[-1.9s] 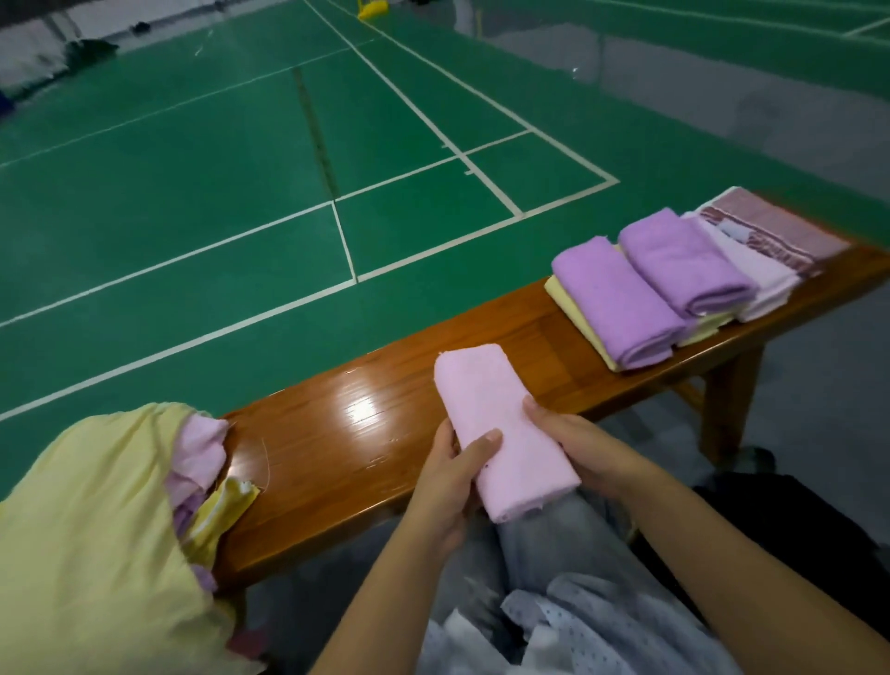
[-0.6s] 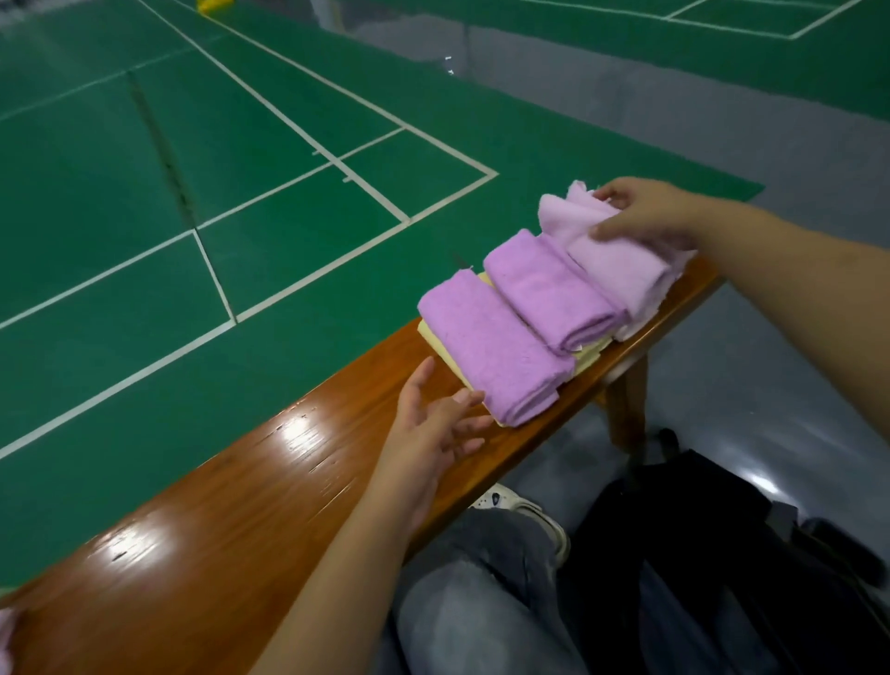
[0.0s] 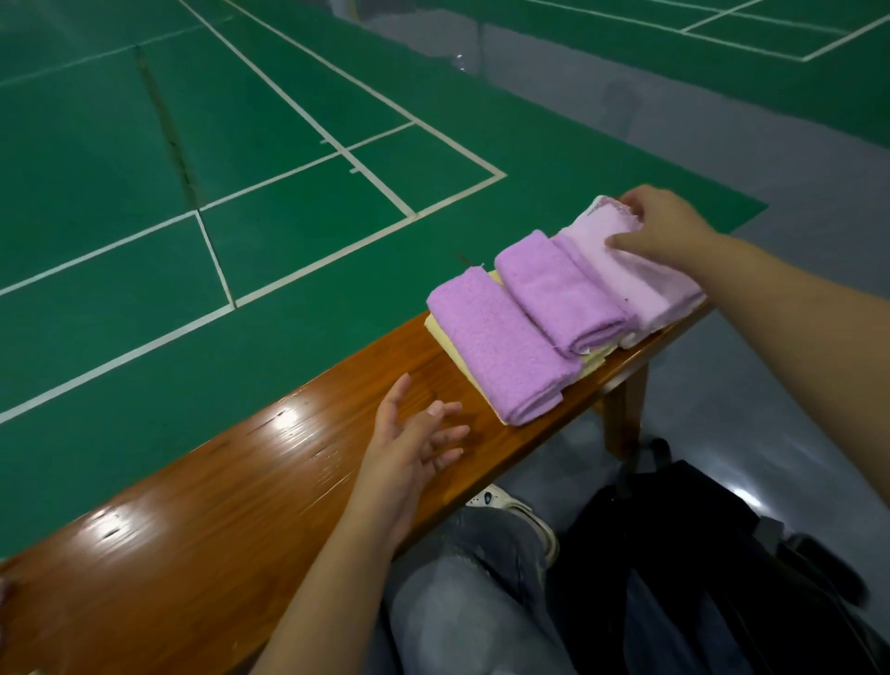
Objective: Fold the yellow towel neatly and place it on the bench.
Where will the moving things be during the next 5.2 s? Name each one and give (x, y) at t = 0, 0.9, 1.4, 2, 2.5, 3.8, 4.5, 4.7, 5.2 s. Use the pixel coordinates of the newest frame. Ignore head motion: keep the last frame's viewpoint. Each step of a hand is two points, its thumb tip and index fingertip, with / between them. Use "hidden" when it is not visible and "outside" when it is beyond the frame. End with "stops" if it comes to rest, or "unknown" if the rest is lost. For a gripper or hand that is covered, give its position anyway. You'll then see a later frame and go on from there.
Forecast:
pale yellow towel: hidden outside outside hidden (178, 625) (202, 639) (112, 638) (97, 659) (125, 632)
left hand: (445, 407)/(414, 369) outside outside outside (158, 577)/(156, 546) (62, 662)/(70, 618) outside outside outside
right hand: (608, 242)/(622, 205) outside outside outside (273, 380)/(268, 408) (339, 533)/(342, 477) (310, 330)/(323, 328) (275, 370)/(285, 367) (310, 457)/(322, 451)

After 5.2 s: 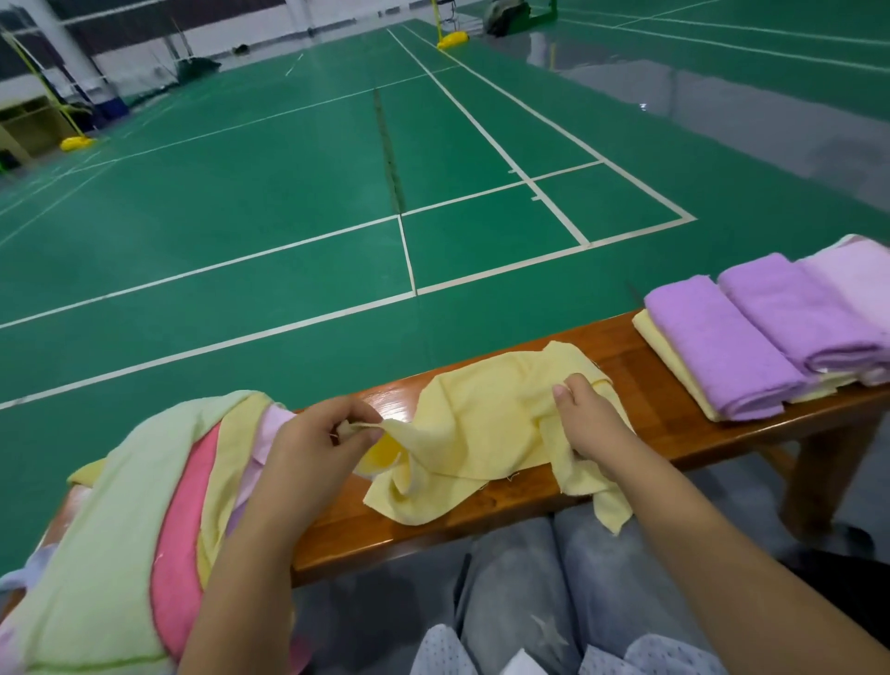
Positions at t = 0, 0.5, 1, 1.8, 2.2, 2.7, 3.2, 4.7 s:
pale yellow towel: (487, 418) (482, 418) (530, 410) (507, 417) (509, 408) (504, 414) (490, 414) (508, 410)
left hand: (376, 425)/(382, 421) (348, 364)/(349, 366) (422, 399)/(429, 400) (400, 430)/(389, 443) (415, 385)/(406, 383) (368, 481)/(382, 495) (445, 428)/(433, 414) (525, 436)/(527, 424)
right hand: (555, 380)/(554, 385) (575, 347)/(577, 335) (687, 327)/(687, 311) (591, 385)/(590, 380) (627, 380)/(625, 373) (638, 384)/(637, 382) (550, 404)/(554, 381) (568, 373)/(582, 361)

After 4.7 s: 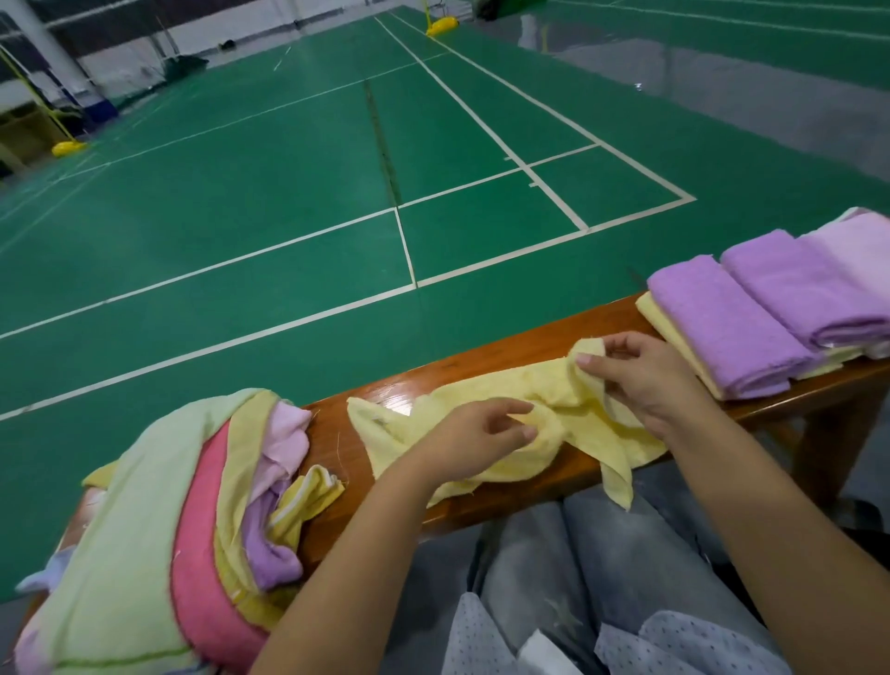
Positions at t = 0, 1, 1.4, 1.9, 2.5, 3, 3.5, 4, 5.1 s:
pale yellow towel: (515, 397) (477, 440) (475, 403) (498, 432) (525, 414) (526, 400) (549, 428) (538, 449) (533, 445)
left hand: (532, 422)/(534, 410) (370, 446)/(369, 447) (340, 371)/(343, 387) (487, 453)/(464, 443) (507, 410)/(487, 410) (556, 418)/(542, 408) (535, 460)/(531, 421) (391, 415)/(395, 431) (401, 394)/(389, 394)
right hand: (573, 358)/(587, 346) (506, 437)/(509, 435) (551, 330)/(555, 327) (573, 389)/(575, 388) (601, 370)/(606, 369) (567, 402)/(557, 391) (606, 398)/(609, 389) (693, 362)/(705, 354) (677, 350)/(676, 335)

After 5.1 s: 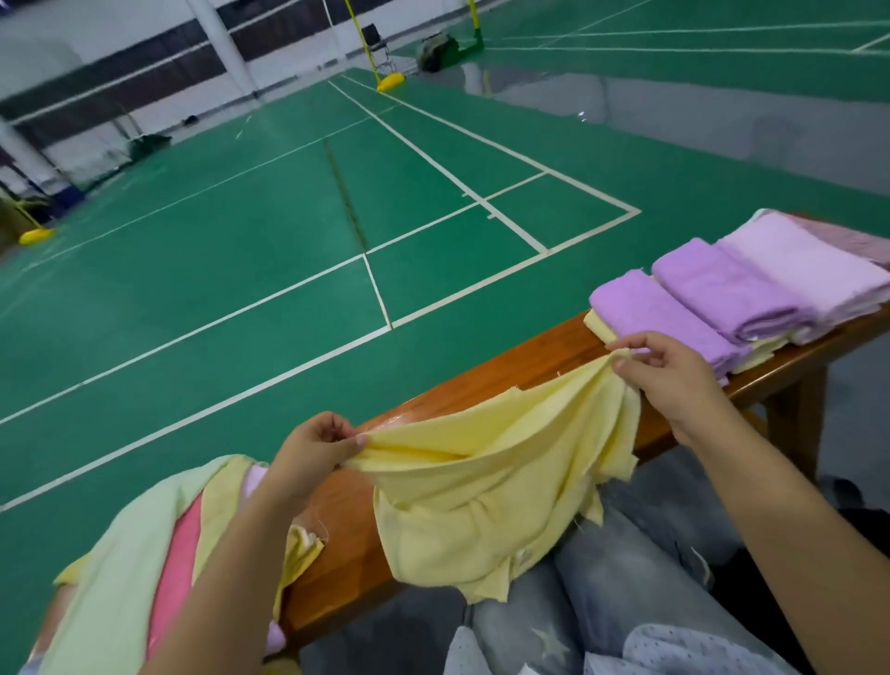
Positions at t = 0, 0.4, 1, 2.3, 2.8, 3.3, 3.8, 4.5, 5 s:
pale yellow towel: (494, 473) (427, 357) (515, 309) (499, 340) (452, 350) (425, 322) (396, 353) (492, 456) (468, 480)
left hand: (365, 441)/(352, 443) (215, 294)/(193, 285) (261, 347)/(243, 338) (327, 371)/(350, 366) (270, 338)/(230, 360) (184, 291)/(180, 285) (150, 300)/(153, 307) (433, 386)/(437, 395) (444, 423)/(461, 408)
right hand: (611, 363)/(606, 350) (538, 170)/(525, 169) (516, 154)/(506, 136) (598, 79)/(609, 58) (602, 93)/(611, 77) (574, 113)/(589, 107) (578, 114)/(588, 87) (458, 356)/(466, 345) (453, 426)/(435, 391)

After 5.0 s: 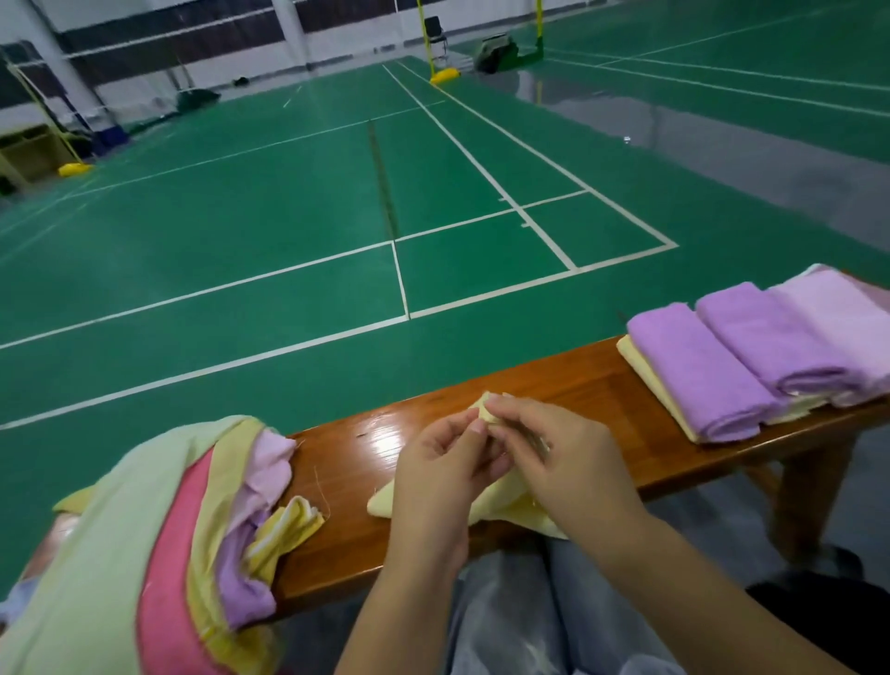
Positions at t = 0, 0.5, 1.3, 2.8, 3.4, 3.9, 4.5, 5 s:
pale yellow towel: (498, 487) (502, 452) (509, 459) (512, 515) (493, 472) (497, 484) (506, 494) (508, 491)
left hand: (481, 425)/(499, 413) (484, 457)/(414, 373) (401, 393)/(404, 378) (436, 503)/(447, 500) (491, 527)/(472, 444) (430, 556)/(454, 500) (439, 483)/(445, 479) (437, 471)/(434, 489)
right hand: (492, 430)/(478, 392) (500, 390)/(492, 357) (644, 336)/(613, 286) (583, 482)/(568, 456) (509, 503)/(495, 449) (581, 540)/(540, 499) (553, 458)/(562, 474) (554, 455)/(571, 457)

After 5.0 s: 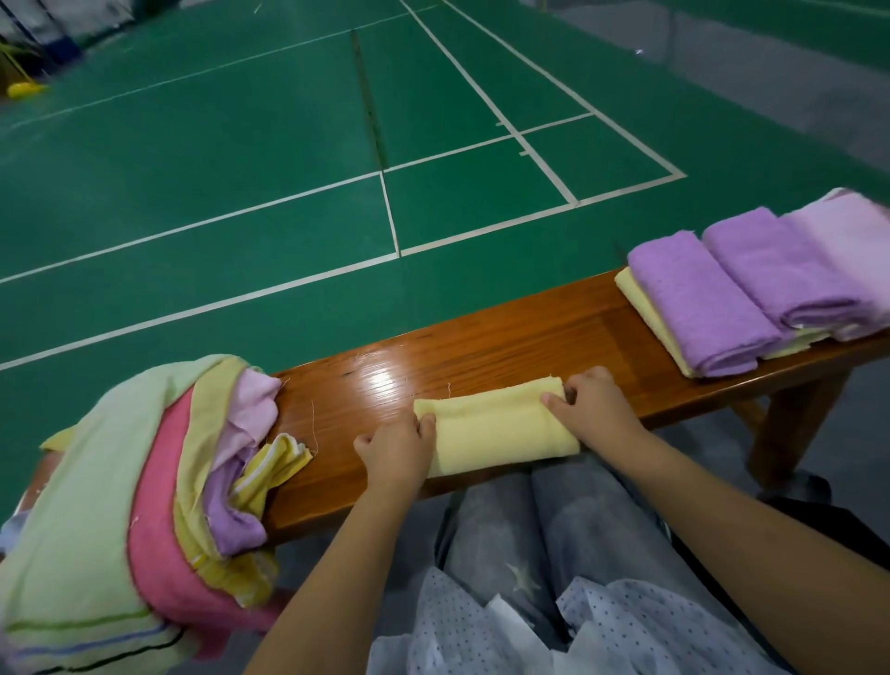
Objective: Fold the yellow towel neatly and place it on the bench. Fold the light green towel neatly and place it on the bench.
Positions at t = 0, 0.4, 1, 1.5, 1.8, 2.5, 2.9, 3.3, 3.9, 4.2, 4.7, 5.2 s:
pale yellow towel: (495, 426) (445, 463) (449, 474) (582, 421) (778, 308) (866, 242) (872, 233) stops
light green striped towel: (83, 508) (83, 508) (83, 508) (83, 508) (83, 508) (83, 508) (83, 508) (83, 508) (64, 532) (44, 514) (321, 437) (444, 383)
left hand: (424, 407)/(421, 425) (378, 446)/(361, 451) (453, 470)/(452, 468) (602, 420)/(562, 389) (669, 340)/(634, 318) (659, 310)/(628, 306) (592, 320)/(572, 318) (357, 380)/(350, 378) (102, 531)/(88, 538) (44, 494)/(61, 509) (261, 360)/(270, 377) (438, 426)/(431, 392)
right hand: (543, 390)/(561, 392) (492, 471)/(506, 461) (518, 445)/(518, 474) (584, 396)/(571, 383) (779, 291)/(774, 272) (858, 233)/(882, 217) (728, 239)/(727, 209) (427, 394)/(422, 378) (300, 472)/(298, 465) (304, 464)/(301, 457) (405, 433)/(396, 427) (616, 364)/(613, 362)

